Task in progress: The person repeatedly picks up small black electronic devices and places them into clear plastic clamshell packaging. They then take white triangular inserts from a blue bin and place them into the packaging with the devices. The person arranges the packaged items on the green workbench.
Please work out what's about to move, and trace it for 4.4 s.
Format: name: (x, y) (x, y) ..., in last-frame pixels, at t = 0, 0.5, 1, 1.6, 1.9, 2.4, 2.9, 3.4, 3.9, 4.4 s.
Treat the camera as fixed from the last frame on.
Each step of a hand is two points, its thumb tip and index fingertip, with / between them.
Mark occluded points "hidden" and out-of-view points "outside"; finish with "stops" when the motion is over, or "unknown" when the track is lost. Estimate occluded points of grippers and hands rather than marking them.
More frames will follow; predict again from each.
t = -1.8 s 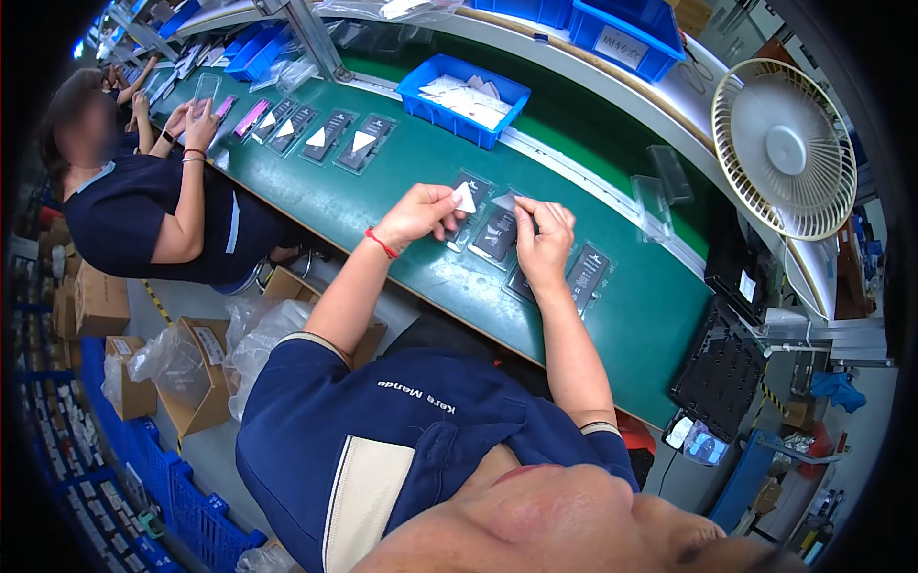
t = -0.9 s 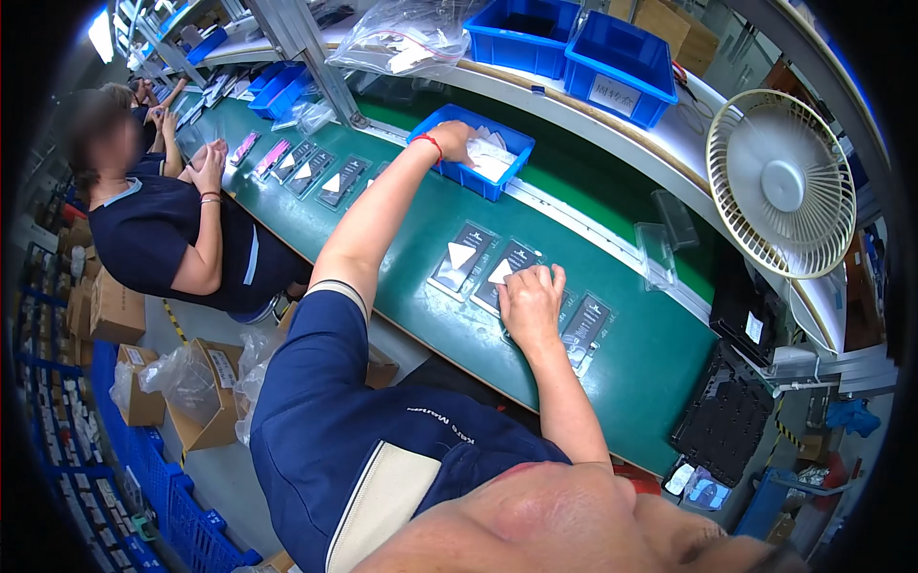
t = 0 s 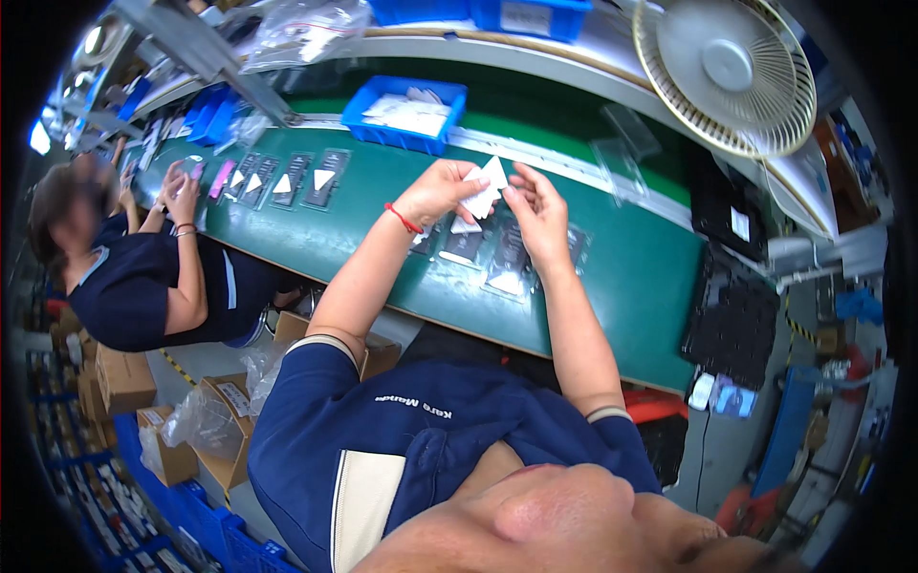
black battery in clear clamshell: (425, 238) (425, 238) (425, 238) (399, 211) (372, 196) (367, 193) (296, 184) stops
black battery in clear clamshell: (463, 239) (463, 239) (463, 239) (455, 207) (422, 192) (412, 191) (324, 185) stops
black battery in clear clamshell: (511, 261) (511, 261) (511, 261) (492, 246) (452, 218) (437, 213) (437, 204) (437, 204) (435, 205) (373, 192)
black battery in clear clamshell: (574, 249) (574, 249) (574, 249) (535, 245) (491, 219) (478, 212) (477, 217) (476, 223) (487, 212) (416, 198)
white triangular insert: (417, 216) (417, 216) (417, 216) (405, 204) (375, 194) (365, 190) (295, 182) stops
white triangular insert: (463, 225) (463, 225) (463, 225) (449, 209) (414, 195) (403, 194) (324, 183) stops
white triangular insert: (493, 172) (515, 246) (516, 247) (500, 231) (462, 209) (444, 205) (437, 204) (437, 204) (438, 199) hidden
white triangular insert: hidden (496, 233) (566, 259) hidden hidden hidden hidden hidden (488, 219) (418, 202)
bunch of white triangular inserts: (479, 195) (484, 219) (432, 113) hidden hidden hidden hidden hidden hidden hidden
left hand: (485, 177)/(491, 184) (504, 224)/(502, 220) (429, 111)/(433, 103) (488, 236)/(467, 195) (452, 216)/(431, 181) (438, 214)/(415, 182) (512, 260)/(507, 254) (436, 205)/(423, 162) (507, 232)/(485, 190) (434, 213)/(415, 177)
right hand: (502, 192)/(507, 173) (513, 256)/(521, 240) (574, 258)/(575, 248) (509, 293)/(511, 244) (476, 262)/(475, 217) (468, 263)/(464, 214) unknown

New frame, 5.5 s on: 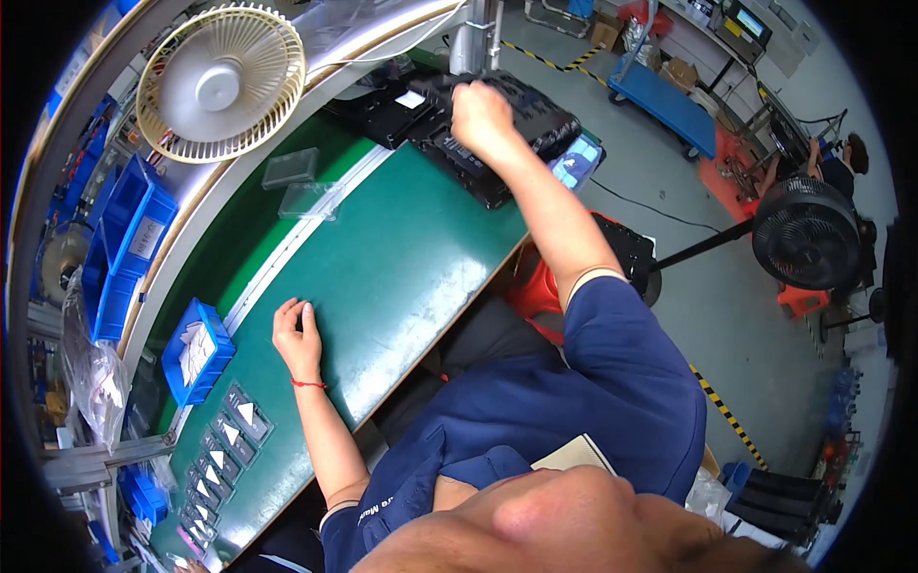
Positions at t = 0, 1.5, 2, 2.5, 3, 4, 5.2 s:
black plastic tray: (514, 115) (608, 268) (540, 290) stops
clear plastic clamshell: (310, 201) (310, 201) (310, 201) (297, 218) (307, 303) (272, 339) (272, 339)
clear plastic clamshell: (290, 168) (290, 168) (290, 168) (290, 168) (290, 168) (290, 168) (284, 191)
left hand: (306, 306)/(302, 303) (312, 305)/(308, 301) (327, 299)/(325, 297) (317, 300)/(317, 298) (316, 294)/(322, 294) (323, 306)/(322, 309) (310, 300)/(299, 295)
right hand: (464, 111)/(463, 104) (605, 322)/(606, 314) (520, 204)/(526, 204) (322, 228)/(317, 201) (334, 289)/(337, 268) (318, 215)/(317, 178) (302, 209)/(292, 168)

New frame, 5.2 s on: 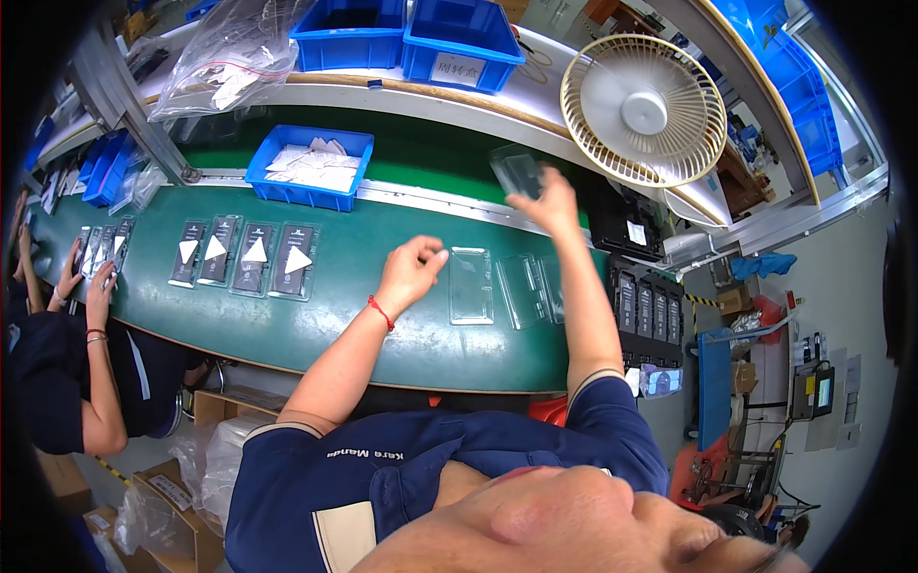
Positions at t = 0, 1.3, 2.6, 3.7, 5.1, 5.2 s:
clear plastic clamshell: (518, 173) (536, 294) stops
black phone battery: (627, 302) (627, 302) (627, 302) (620, 305) (413, 298) (404, 299)
black phone battery: (644, 309) (644, 309) (644, 309) hidden (390, 299) (381, 298)
black phone battery: (660, 315) (660, 315) (661, 314) hidden (385, 306) (375, 305)
black phone battery: (673, 319) (670, 313) hidden hidden (375, 301) (366, 298)
left hand: (444, 257)/(436, 241) (391, 277)/(382, 257) (386, 281)/(381, 262) (398, 287)/(391, 266) (417, 330)/(415, 303) (404, 327)/(402, 305)
right hand: (511, 199)/(536, 168) (670, 309)/(677, 314) (655, 302)/(671, 307) (611, 292)/(633, 292) (422, 290)/(415, 258) (413, 285)/(406, 255)

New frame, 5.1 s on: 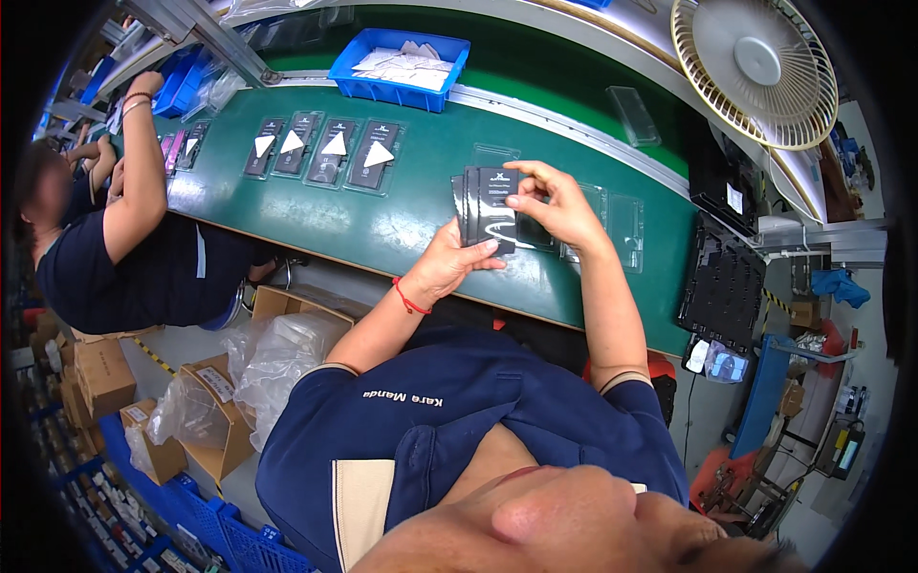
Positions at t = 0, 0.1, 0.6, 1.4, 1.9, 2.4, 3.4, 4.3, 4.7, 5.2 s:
clear plastic clamshell: (535, 233) (535, 233) (535, 233) (535, 233) (535, 233) (535, 233) (535, 233) (528, 197) (495, 182) (471, 200)
clear plastic clamshell: (624, 233) (624, 233) (624, 233) (624, 233) (624, 233) (624, 233) (624, 233) (624, 233) (580, 216) (568, 208)
black phone battery: (498, 208) (488, 207) (483, 189) (428, 161) stops
black phone battery: (473, 208) (464, 206) (448, 206) (532, 210) (529, 215) (528, 213) (528, 213) (527, 194) (495, 180) (472, 199)
black phone battery: (466, 209) (456, 207) (427, 203) (495, 215) (461, 200) (465, 174) (581, 222) (531, 199) stops
black phone battery: (458, 205) (448, 202) (415, 200) (471, 209) (484, 196) (495, 170) (500, 206) (612, 233) (579, 213) (567, 206)
left hand: (497, 242)/(500, 215) (483, 237)/(485, 215) (438, 217)/(457, 204) (493, 237)/(504, 220) (478, 223)/(486, 199) (483, 202)/(487, 184) (507, 236)/(509, 208) (557, 254)/(561, 208) (517, 254)/(526, 197) (416, 75)/(413, 57)
right hand: (508, 201)/(505, 167) (500, 194)/(496, 163) (495, 175)/(507, 147) (533, 204)/(542, 172) (535, 207)/(551, 174) (539, 204)/(563, 167) (584, 220)/(592, 189) (605, 231)/(616, 209) (539, 231)/(587, 194) unknown

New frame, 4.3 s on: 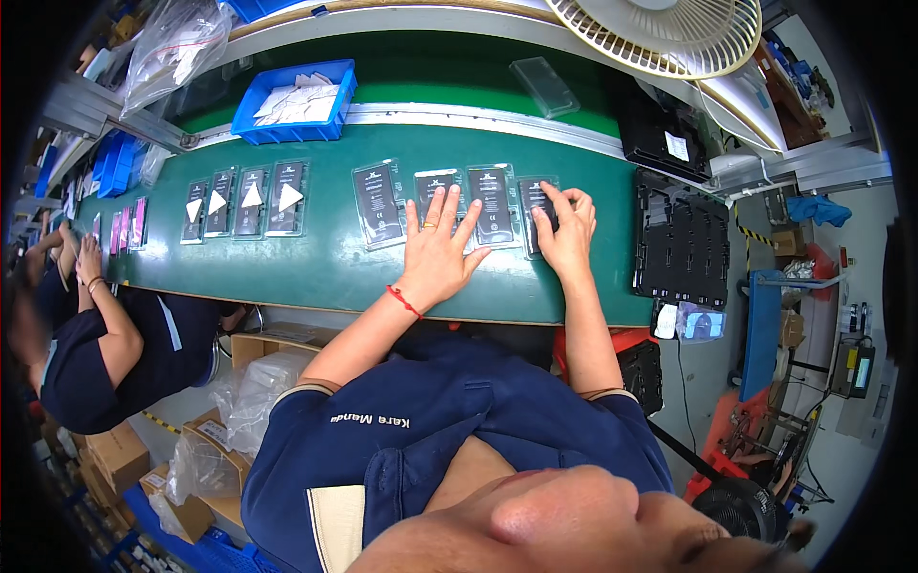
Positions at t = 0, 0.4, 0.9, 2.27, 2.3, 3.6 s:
clear plastic clamshell: (438, 201) (393, 197) (362, 227) stops
clear plastic clamshell: (541, 216) (498, 206) (484, 201) stops
black phone battery: (438, 198) (393, 195) (357, 227) stops
black phone battery: (539, 215) (497, 203) (481, 200) stops
bunch of white triangular inserts: hidden hidden (320, 97) (282, 89) (288, 89) (355, 211)
left hand: (487, 249)/(480, 202) (444, 259)/(439, 200) (320, 102)/(315, 84) (273, 81)/(275, 80) (275, 83)/(277, 81) (352, 217)/(351, 195)
right hand: (536, 213)/(544, 188) (465, 229)/(508, 179) unknown

